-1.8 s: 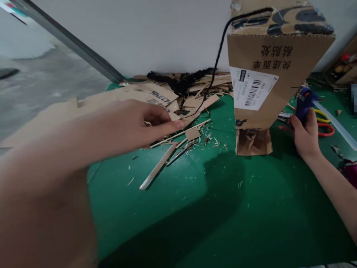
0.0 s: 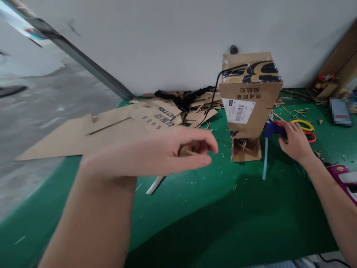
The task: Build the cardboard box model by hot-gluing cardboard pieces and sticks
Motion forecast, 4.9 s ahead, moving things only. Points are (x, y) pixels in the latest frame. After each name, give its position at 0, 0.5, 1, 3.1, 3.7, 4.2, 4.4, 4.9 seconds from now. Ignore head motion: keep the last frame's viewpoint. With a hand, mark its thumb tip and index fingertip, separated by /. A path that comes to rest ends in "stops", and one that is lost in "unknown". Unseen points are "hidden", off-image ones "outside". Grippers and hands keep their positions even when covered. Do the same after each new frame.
blue hot glue gun: (273, 129) (272, 137) (272, 137) (272, 137) hidden hidden hidden hidden
cardboard wheel on a stick axle: (189, 151) (209, 126) (219, 141) (222, 160) stops
tall cardboard box model with black string: (248, 106) (248, 106) (248, 106) (253, 108) (254, 111) stops
left hand: (211, 158)/(213, 157) (213, 137)/(226, 104) (218, 153)/(240, 109) unknown
right hand: (280, 135)/(275, 121) (278, 134)/(275, 119) (225, 152)/(218, 139) (270, 104)/(255, 75) (266, 113)/(252, 73) (262, 113)/(240, 79) (261, 113)/(239, 77) (267, 113)/(240, 71)

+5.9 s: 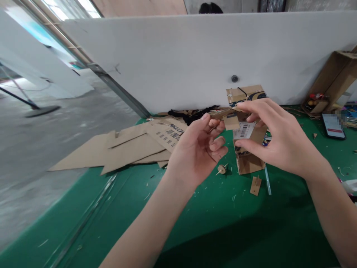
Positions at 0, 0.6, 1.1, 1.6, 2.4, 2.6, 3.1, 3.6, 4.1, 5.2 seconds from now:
blue hot glue gun: hidden hidden hidden hidden (268, 149) (269, 149) (268, 148) (328, 88) (281, 112) (281, 118)
cardboard strip piece with tab: (226, 117) (231, 119) (234, 124) (234, 126) (219, 120) (215, 119) (210, 118) (214, 111) (218, 102) (222, 110)
left hand: (211, 112)/(217, 127) (221, 119)/(223, 129) (222, 119)/(227, 120) (224, 119)/(227, 123) (208, 112)/(207, 124) (205, 110)/(203, 120) (202, 110)/(201, 118) (200, 105)/(190, 116) (207, 100)/(203, 106) (209, 109)/(209, 110)
right hand: (242, 137)/(233, 110) (239, 134)/(234, 118) (236, 138)/(235, 122) (235, 140)/(237, 124) (273, 154)/(273, 151) (277, 153)/(273, 146) (275, 151)/(274, 143) (288, 115)/(289, 109) (271, 123)/(262, 132) (270, 128)/(267, 144)

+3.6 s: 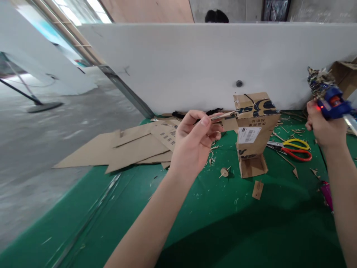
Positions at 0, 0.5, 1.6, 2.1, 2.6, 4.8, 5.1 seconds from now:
blue hot glue gun: (330, 98) (287, 121) (286, 125) (287, 130) hidden hidden (282, 132)
cardboard strip piece with tab: (224, 118) (228, 109) (231, 117) (232, 121) stops
left hand: (213, 113)/(203, 122) (219, 108)/(213, 112) (221, 117)/(219, 117) (220, 121)/(220, 121) stops
right hand: (292, 123)/(293, 116) (277, 131)/(268, 138) (276, 135)/(272, 150) (274, 142)/(272, 149) unknown

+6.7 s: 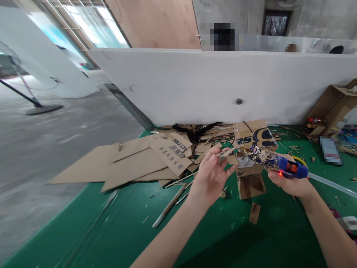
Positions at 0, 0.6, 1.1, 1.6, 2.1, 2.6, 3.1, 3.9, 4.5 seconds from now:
blue hot glue gun: (280, 163) (280, 164) (280, 166) (279, 167) (279, 167) (278, 168) (278, 168) stops
cardboard strip piece with tab: (229, 153) (229, 154) (230, 153) (230, 153) (229, 153) (227, 152) (226, 151) (223, 150) (223, 150)
left hand: (216, 155)/(218, 153) (217, 154)/(218, 153) (218, 154)/(218, 154) (218, 155)/(218, 153) (218, 155)/(218, 153) (216, 153)/(216, 151) (216, 154)/(216, 152) (214, 150)/(212, 150) (213, 149)/(211, 150)
right hand: (262, 174)/(276, 178) (261, 177)/(275, 177) (261, 177)/(275, 178) (261, 177)/(275, 178) (261, 176)/(276, 178) (261, 178)/(276, 178) (261, 178)/(275, 179) (260, 182)/(274, 181) (260, 183)/(274, 181)

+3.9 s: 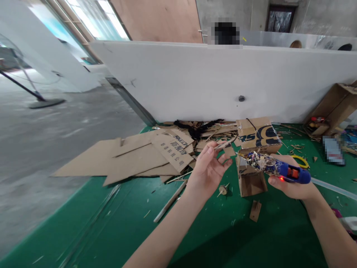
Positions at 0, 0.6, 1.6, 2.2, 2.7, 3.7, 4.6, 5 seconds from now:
blue hot glue gun: (281, 168) (280, 169) (282, 169) (282, 168) (284, 167) (292, 164) hidden hidden
cardboard strip piece with tab: (226, 147) (225, 147) (228, 149) (229, 149) (230, 150) (232, 152) (252, 132) (251, 133)
left hand: (216, 146)/(215, 146) (216, 146)/(213, 146) (218, 147)/(217, 148) (218, 149)/(217, 148) (219, 149)/(218, 149) (222, 151)/(220, 149) (255, 143)/(250, 126) (237, 108)/(232, 97)
right hand: (263, 179)/(277, 179) (263, 181)/(277, 179) (264, 179)/(279, 179) (266, 178)/(280, 179) (267, 176)/(281, 178) (271, 175)/(283, 177) unknown

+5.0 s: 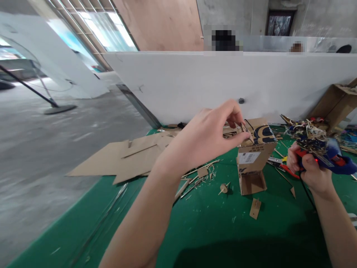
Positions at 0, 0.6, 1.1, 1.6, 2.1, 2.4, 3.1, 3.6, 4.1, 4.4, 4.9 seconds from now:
blue hot glue gun: hidden (317, 146) (314, 147) (313, 146) (303, 142) (303, 138) (294, 129) (296, 133) stops
left hand: (233, 109)/(228, 99) (248, 137)/(242, 126) (250, 134)/(249, 133) (249, 134)/(250, 132) (239, 136)/(243, 127) (237, 138)/(241, 136) (240, 138)/(244, 139) (239, 139)/(244, 140) (240, 143)/(239, 114) (248, 150)/(253, 123) (236, 141)/(243, 130)

